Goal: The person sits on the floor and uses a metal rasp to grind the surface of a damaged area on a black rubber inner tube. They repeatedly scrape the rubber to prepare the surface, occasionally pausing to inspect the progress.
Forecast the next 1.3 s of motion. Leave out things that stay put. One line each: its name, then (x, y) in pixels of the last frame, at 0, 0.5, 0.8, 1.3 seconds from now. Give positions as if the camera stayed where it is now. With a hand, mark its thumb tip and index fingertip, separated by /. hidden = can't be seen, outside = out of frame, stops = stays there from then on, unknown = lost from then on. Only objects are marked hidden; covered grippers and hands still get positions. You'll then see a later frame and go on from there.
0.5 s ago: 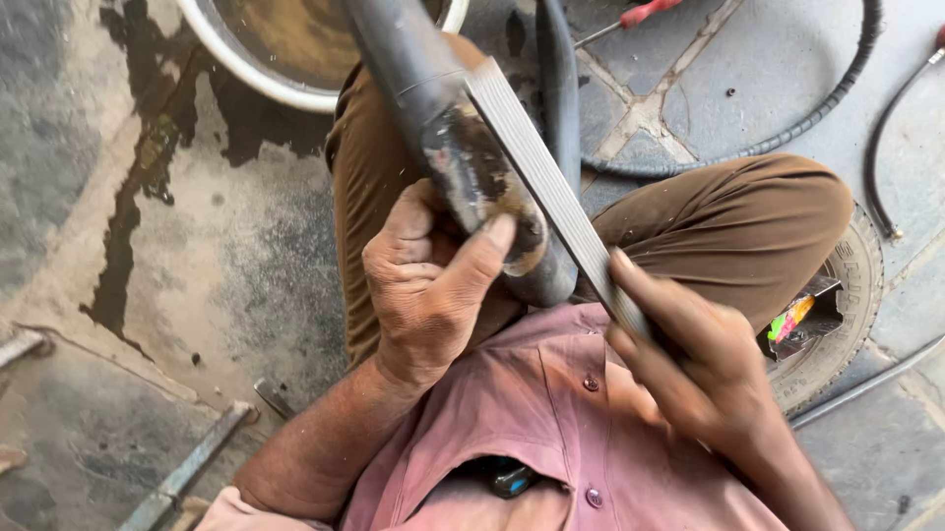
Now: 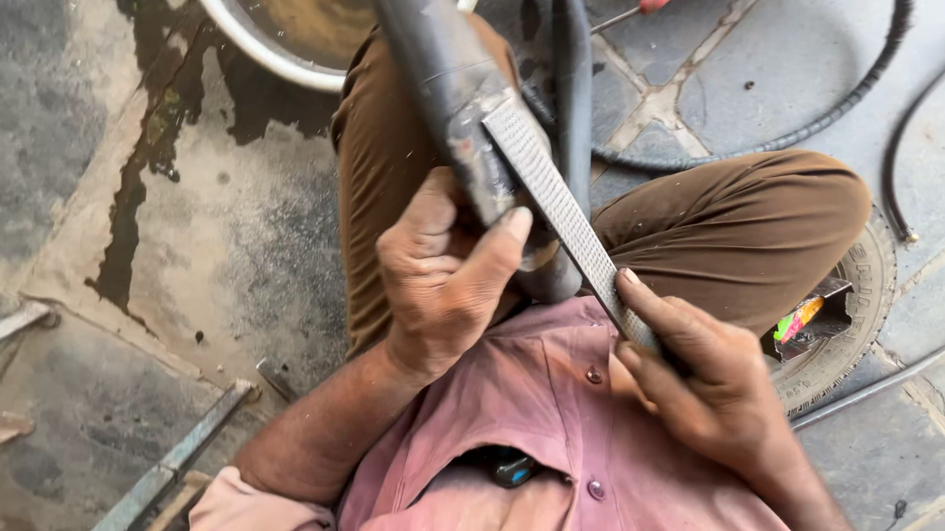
flat metal rasp: (570, 221) (548, 205) (563, 212) (567, 226)
right hand: (622, 341)/(622, 263) (603, 340)/(606, 264) (619, 345)/(622, 266) (622, 349)/(620, 274)

